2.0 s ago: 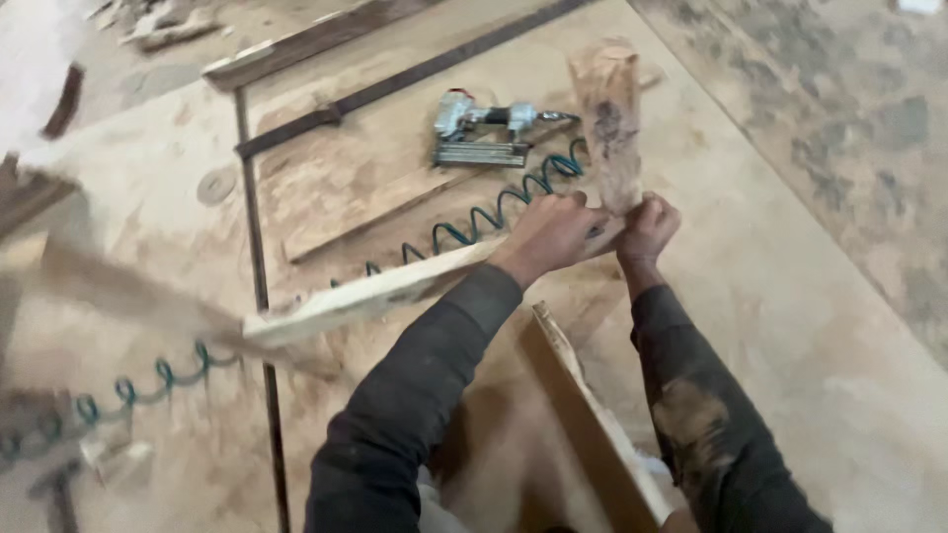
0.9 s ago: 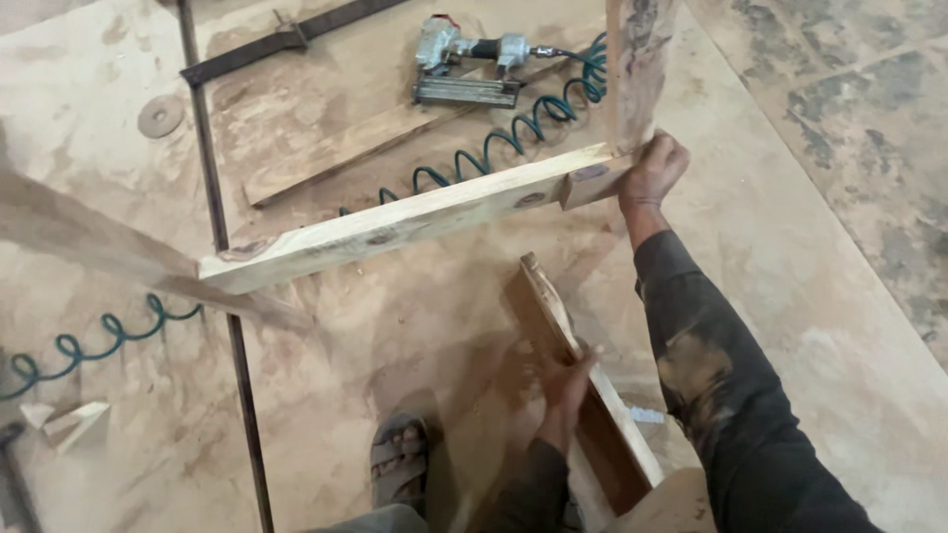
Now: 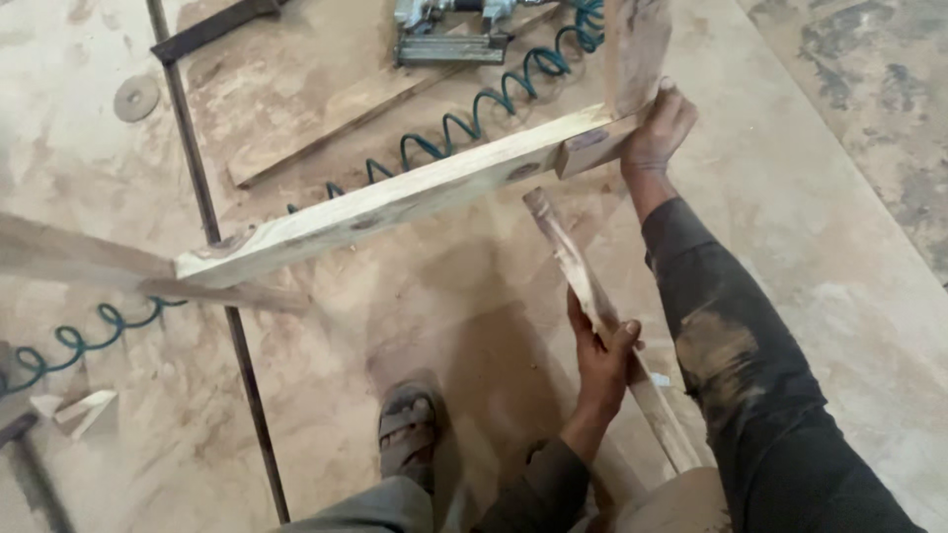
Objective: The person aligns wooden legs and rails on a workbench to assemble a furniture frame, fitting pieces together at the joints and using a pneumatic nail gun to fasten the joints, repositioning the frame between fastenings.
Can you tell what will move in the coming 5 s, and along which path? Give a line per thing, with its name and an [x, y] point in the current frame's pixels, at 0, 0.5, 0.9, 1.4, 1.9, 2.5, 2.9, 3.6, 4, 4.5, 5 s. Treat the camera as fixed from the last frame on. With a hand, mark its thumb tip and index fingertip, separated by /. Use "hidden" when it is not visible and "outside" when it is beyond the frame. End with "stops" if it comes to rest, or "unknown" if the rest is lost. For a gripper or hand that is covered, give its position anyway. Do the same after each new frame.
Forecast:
loose wooden rail board: [610, 329] [634, 307] [650, 295] [630, 312] [600, 350] [594, 343] [584, 341] [586, 372] stops
wooden frame of two legs joined by a rail: [403, 200] [410, 203] [424, 197] [428, 191] [426, 191] [416, 189] [411, 188] [397, 185] [391, 193] [389, 196] [379, 200]
left hand: [631, 327]/[572, 290] [660, 313]/[594, 271] [678, 291]/[607, 253] [642, 292]/[588, 267] [595, 290]/[568, 282] [594, 297]/[575, 278] [578, 305]/[553, 287] [578, 135]/[599, 103] [571, 148]/[598, 112] [577, 148]/[600, 112] [584, 159]/[593, 116]
right hand: [664, 75]/[665, 66] [689, 82]/[691, 69] [709, 73]/[692, 75] [724, 64]/[707, 66] [697, 63]/[702, 49] [678, 68]/[673, 67] [679, 72]/[660, 84] [660, 52]/[636, 86] [660, 61]/[637, 93] [664, 64]/[643, 101] [638, 81]/[646, 62]

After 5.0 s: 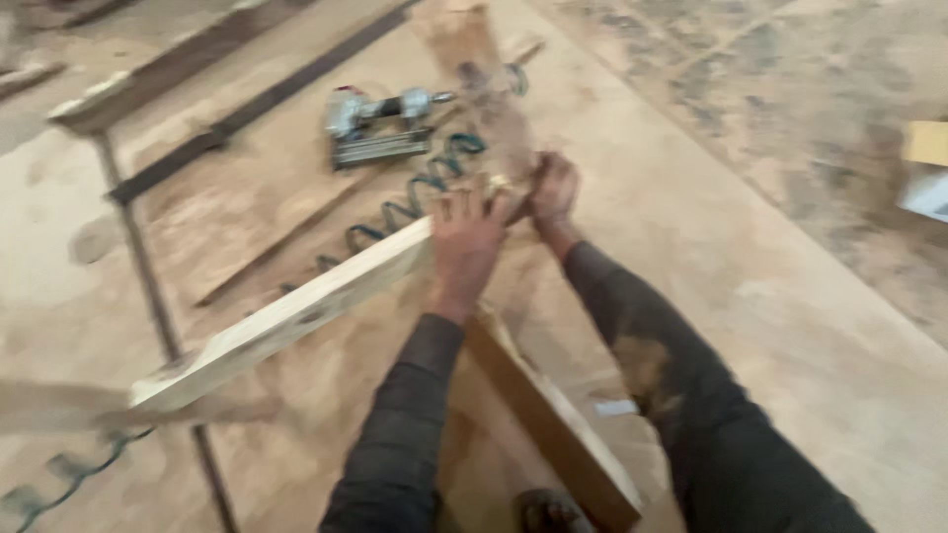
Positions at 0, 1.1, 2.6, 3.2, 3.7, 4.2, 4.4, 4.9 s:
wooden frame of two legs joined by a rail: [329, 296] [414, 211] [362, 264] [350, 273] [354, 265] hidden hidden hidden
left hand: [501, 227]/[498, 192] [478, 225]/[461, 193] [478, 236]/[472, 194] [484, 242]/[476, 193] [476, 244]/[472, 198] [486, 208]/[486, 172] [485, 218]/[492, 186] [510, 242]/[529, 246]
right hand: [536, 156]/[538, 140] [510, 163]/[522, 181] [506, 185]/[515, 186] [509, 182]/[521, 189] [510, 183]/[518, 187] [515, 182]/[511, 178] [508, 195]/[517, 187] [515, 199]/[520, 187]

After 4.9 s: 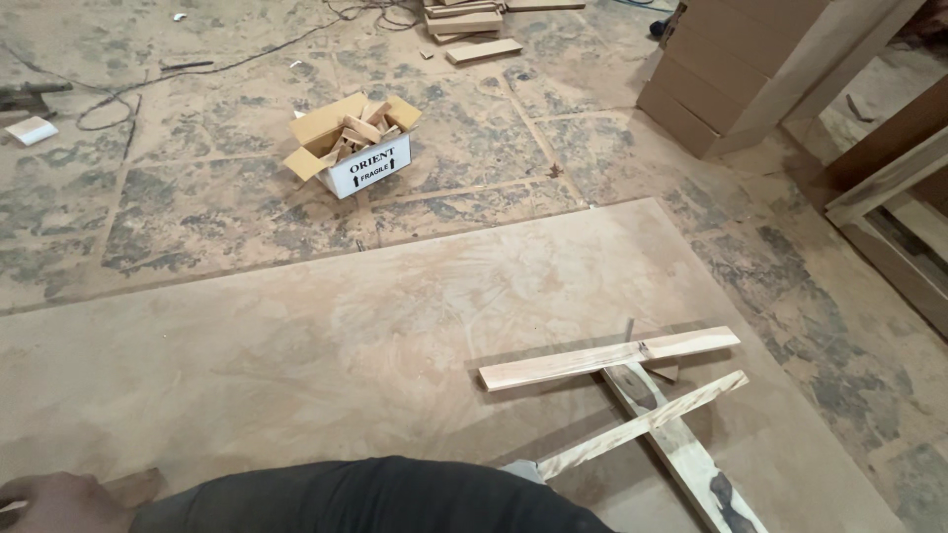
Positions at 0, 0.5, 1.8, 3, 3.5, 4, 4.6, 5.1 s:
left hand: outside/[119, 501] outside/[15, 514] outside outside/[7, 512] outside/[11, 524] outside outside outside

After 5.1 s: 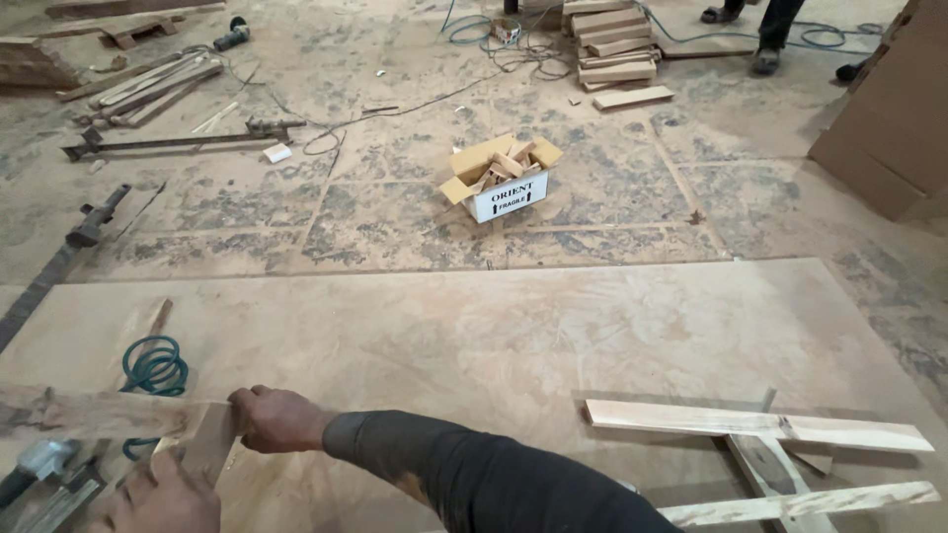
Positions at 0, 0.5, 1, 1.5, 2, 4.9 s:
wooden frame of two legs joined by a rail: [126, 481] [132, 471] [141, 465] [138, 466] [133, 453] [174, 424]
left hand: [190, 478]/[169, 470] [199, 460]/[176, 456] [205, 462]/[180, 452] [207, 462]/[181, 445] [201, 441]/[177, 434] [207, 428]/[180, 410]
right hand: [238, 436]/[228, 399] [233, 428]/[237, 403] [237, 429]/[239, 405] [236, 427]/[241, 404] [205, 413]/[227, 398] [422, 341]/[424, 347]

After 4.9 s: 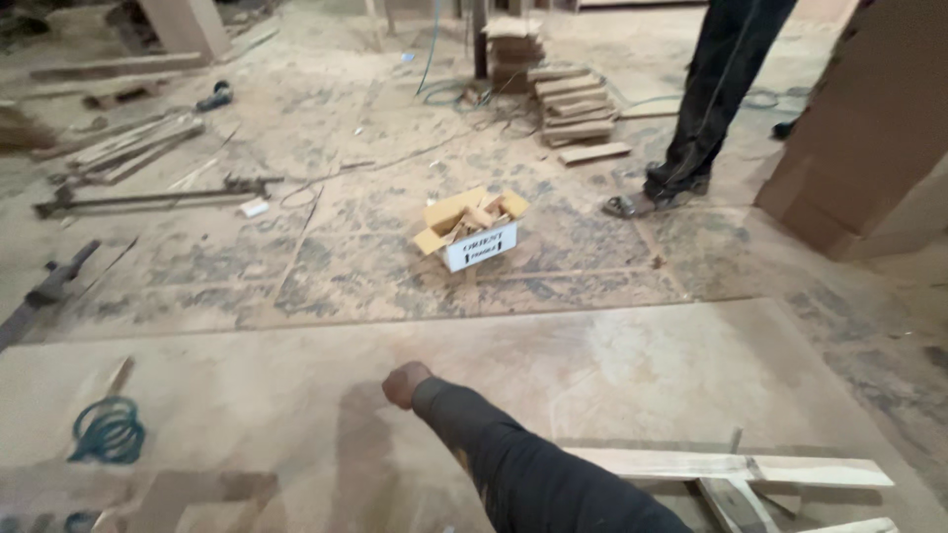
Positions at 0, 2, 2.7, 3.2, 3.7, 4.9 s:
wooden frame of two legs joined by a rail: [126, 496] hidden hidden outside outside outside
right hand: [394, 394]/[397, 400] [370, 404]/[371, 407] [376, 406]/[373, 407] [377, 375]/[387, 366] [462, 288]/[472, 265] unknown

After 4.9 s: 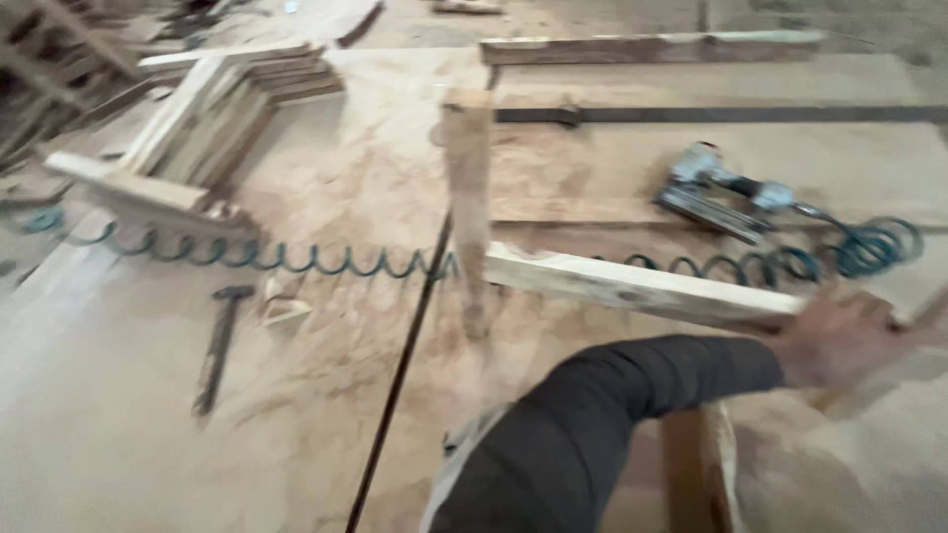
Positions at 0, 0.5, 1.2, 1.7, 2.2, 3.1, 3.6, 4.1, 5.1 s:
wooden frame of two legs joined by a rail: [652, 292] [634, 286] [710, 287] [718, 280] [694, 283] [741, 278] [724, 279] stops
left hand: [914, 346]/outside [918, 342]/[890, 335] [814, 336]/[846, 315] [814, 334]/[844, 303] [813, 338]/[839, 310] [787, 332]/[808, 303] [781, 323]/[788, 301] [784, 324]/[786, 301] [784, 334]/[791, 308]

